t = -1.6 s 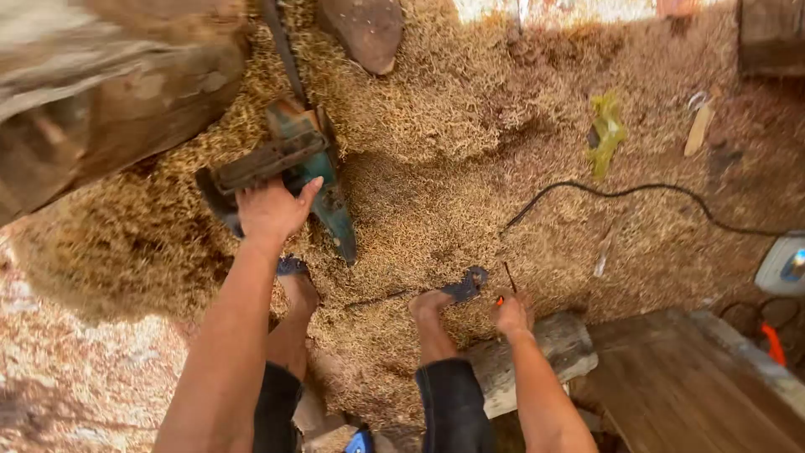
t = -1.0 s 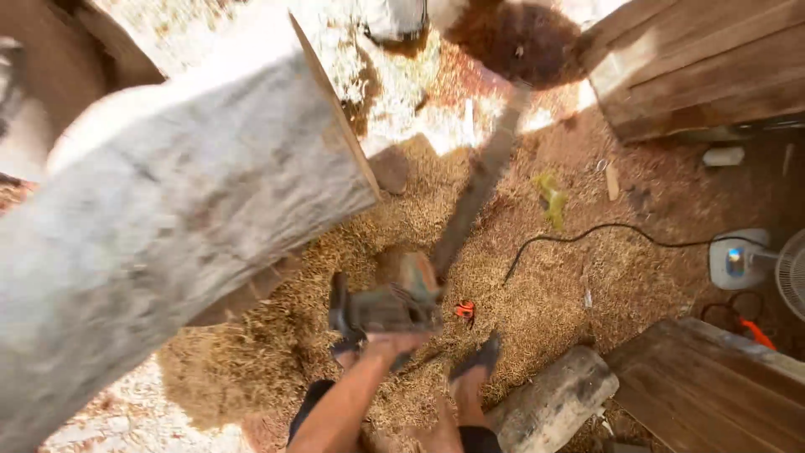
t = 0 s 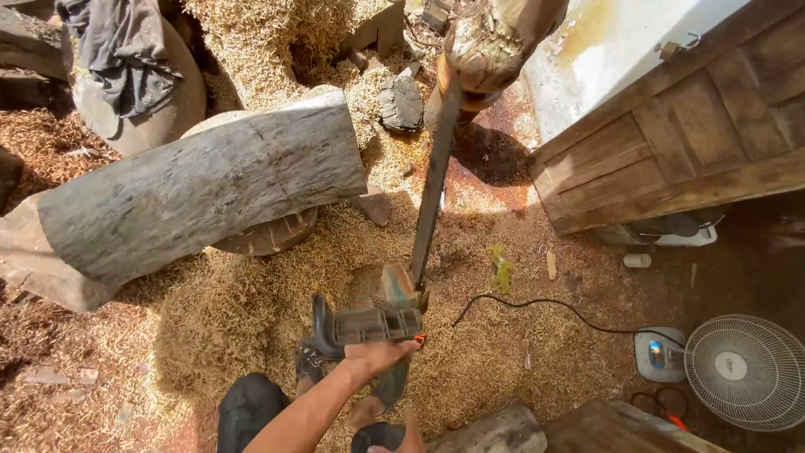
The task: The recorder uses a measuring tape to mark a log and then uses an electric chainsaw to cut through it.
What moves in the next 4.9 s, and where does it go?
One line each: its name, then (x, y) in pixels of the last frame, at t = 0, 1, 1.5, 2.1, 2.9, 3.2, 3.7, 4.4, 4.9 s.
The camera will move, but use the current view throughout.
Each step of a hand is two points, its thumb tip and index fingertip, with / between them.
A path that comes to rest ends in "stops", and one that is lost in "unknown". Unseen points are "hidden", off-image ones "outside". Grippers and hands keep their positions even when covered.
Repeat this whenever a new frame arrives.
teal electric chainsaw: (398, 306) (380, 259) (375, 264) (378, 266) (377, 269) (378, 264) (373, 261) stops
left hand: (376, 335)/(385, 316) (400, 256)/(374, 279) (394, 272)/(365, 304) (399, 273)/(367, 306) (402, 281)/(373, 331) (400, 275)/(369, 324) (395, 272)/(365, 318) (394, 264)/(360, 302) (395, 266)/(364, 297)

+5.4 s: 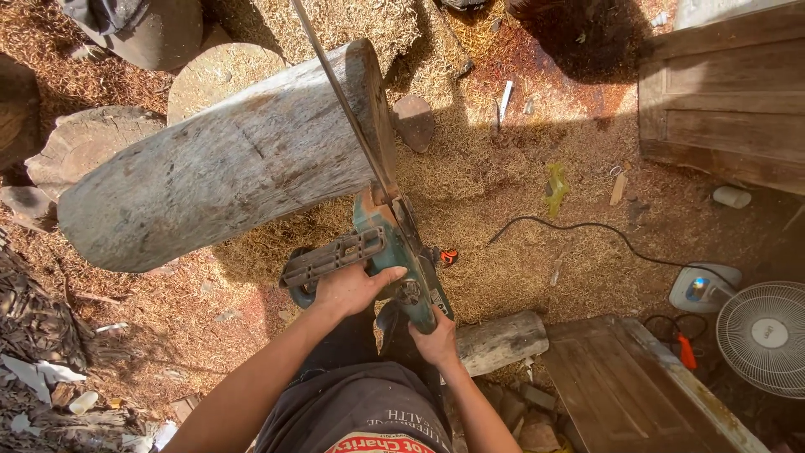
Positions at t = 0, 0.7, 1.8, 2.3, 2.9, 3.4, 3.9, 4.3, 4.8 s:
teal electric chainsaw: (384, 237) (382, 233) (378, 238) (376, 237) (376, 239) (376, 237) (379, 226) (375, 220) (374, 219)
left hand: (402, 274)/(370, 275) (398, 270)/(367, 272) (402, 279)/(369, 264) (402, 282)/(372, 269) (402, 283)/(377, 269) (401, 283)/(372, 286) (397, 263)/(358, 262) (363, 267)/(350, 254) (365, 259)/(349, 253)
right hand: (410, 323)/(418, 310) (407, 323)/(417, 314) (404, 311)/(412, 300) (404, 310)/(412, 296) (403, 308)/(410, 291) (400, 311)/(409, 294) (400, 326)/(413, 305) (399, 315)/(411, 304) (404, 314)/(414, 302)

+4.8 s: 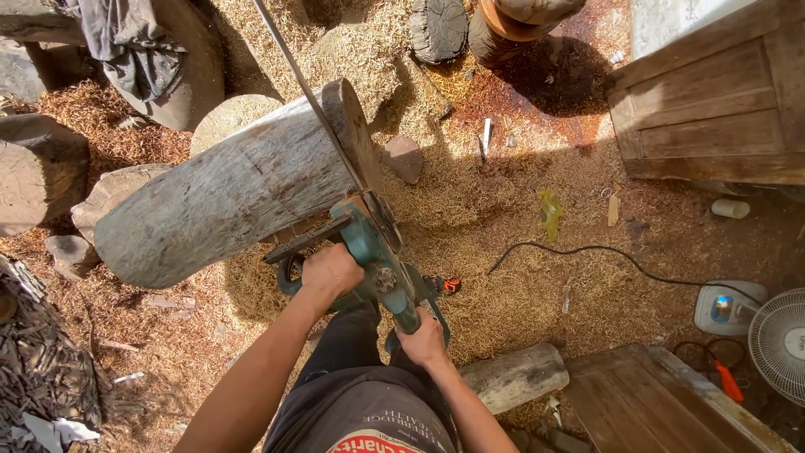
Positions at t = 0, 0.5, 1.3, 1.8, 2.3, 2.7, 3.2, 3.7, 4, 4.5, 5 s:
left hand: (355, 269)/(342, 266) (352, 267)/(342, 265) (345, 256)/(336, 252) (351, 266)/(341, 264) (366, 278)/(350, 267) (371, 281)/(349, 263) (372, 279)/(359, 267) (370, 289)/(359, 283) (377, 289)/(362, 285) (369, 288)/(361, 296) (370, 282)/(361, 273)
right hand: (398, 325)/(408, 315) (400, 325)/(410, 314) (390, 324)/(406, 312) (402, 327)/(416, 311) (402, 322)/(412, 310) (400, 318)/(408, 304) (397, 313)/(404, 296) stops

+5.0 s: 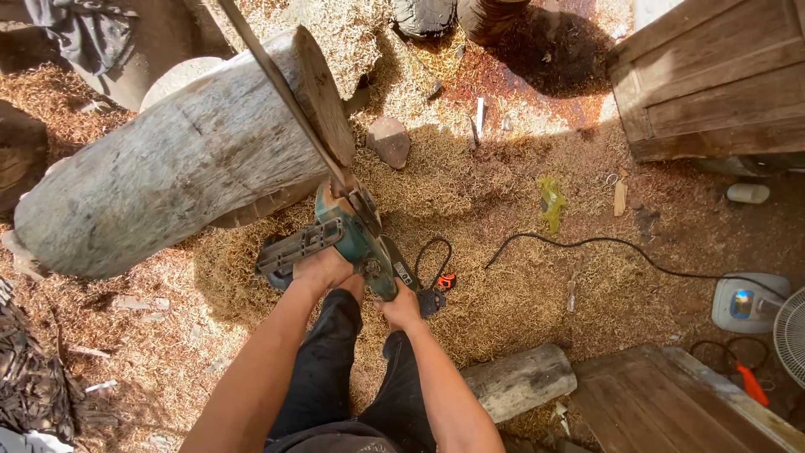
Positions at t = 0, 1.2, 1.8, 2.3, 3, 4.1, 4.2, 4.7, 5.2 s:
teal electric chainsaw: (348, 226) (327, 207) (314, 194) (301, 169) (296, 162) (341, 231) (339, 229) (336, 233) (330, 229)
left hand: (346, 261)/(338, 253) (306, 231)/(296, 220) (289, 210)/(277, 200) (273, 177)/(261, 173) (269, 173)/(258, 166) (362, 246)/(333, 253) (363, 253)/(337, 253) (358, 260)/(338, 266) (353, 254)/(331, 264)
right hand: (375, 304)/(390, 280) (366, 314)/(385, 296) (349, 313)/(378, 291) (338, 293)/(376, 273) (330, 289)/(371, 272) (370, 306)/(388, 293) (372, 308)/(388, 294) (373, 305)/(382, 293) (363, 296)/(375, 283)

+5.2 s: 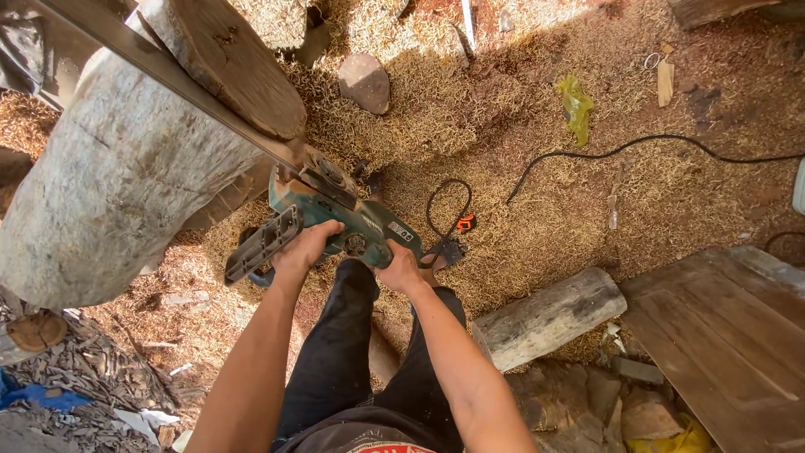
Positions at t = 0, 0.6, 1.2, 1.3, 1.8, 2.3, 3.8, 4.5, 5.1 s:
teal electric chainsaw: (317, 201) (313, 199) (311, 196) (313, 195) (315, 193) (316, 189) (306, 194) (298, 191) (271, 182)
left hand: (342, 226)/(327, 238) (340, 223)/(323, 237) (337, 219)/(326, 227) (337, 221)/(327, 229) (340, 217)/(329, 225) (342, 214)/(332, 222) (291, 221)/(283, 209) (283, 218)/(278, 209) (253, 219)/(244, 200)
right hand: (369, 265)/(380, 249) (368, 258)/(374, 240) (369, 251)/(372, 222) (367, 249)/(370, 217) (367, 244)/(366, 213) (370, 240)/(369, 213) (353, 293)/(376, 266) (358, 289)/(379, 271) (353, 286)/(363, 265)

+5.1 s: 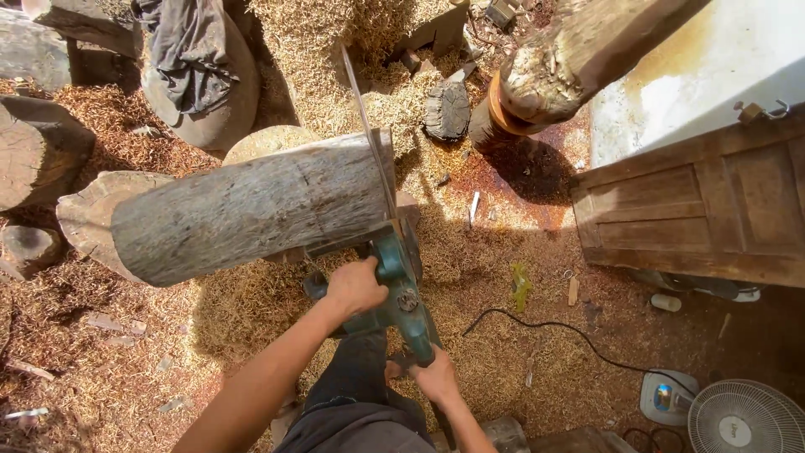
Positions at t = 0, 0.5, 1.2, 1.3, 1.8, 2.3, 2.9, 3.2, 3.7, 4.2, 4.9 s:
teal electric chainsaw: (390, 264) (414, 290) (426, 287) (428, 282) (431, 275) (435, 273) (434, 263) (431, 261) (412, 265) (385, 249) (382, 275)
left hand: (380, 286)/(371, 269) (117, 219)/(119, 253) (115, 227)/(123, 251) (119, 225)/(128, 248) (135, 231)/(133, 252) (137, 226)/(141, 249) (132, 226)/(135, 252) (131, 228)/(135, 254) (133, 229)/(126, 249) (388, 251)/(360, 243) (398, 278)/(375, 297)
right hand: (412, 366)/(419, 351) (436, 388)/(438, 367) (449, 385)/(452, 366) (446, 378)/(450, 361) (447, 372)/(454, 364) (451, 371)/(456, 364) (456, 367)/(458, 357) (456, 366)/(458, 358) (431, 366)/(438, 360) (405, 358)/(417, 342) (396, 356)/(407, 342)

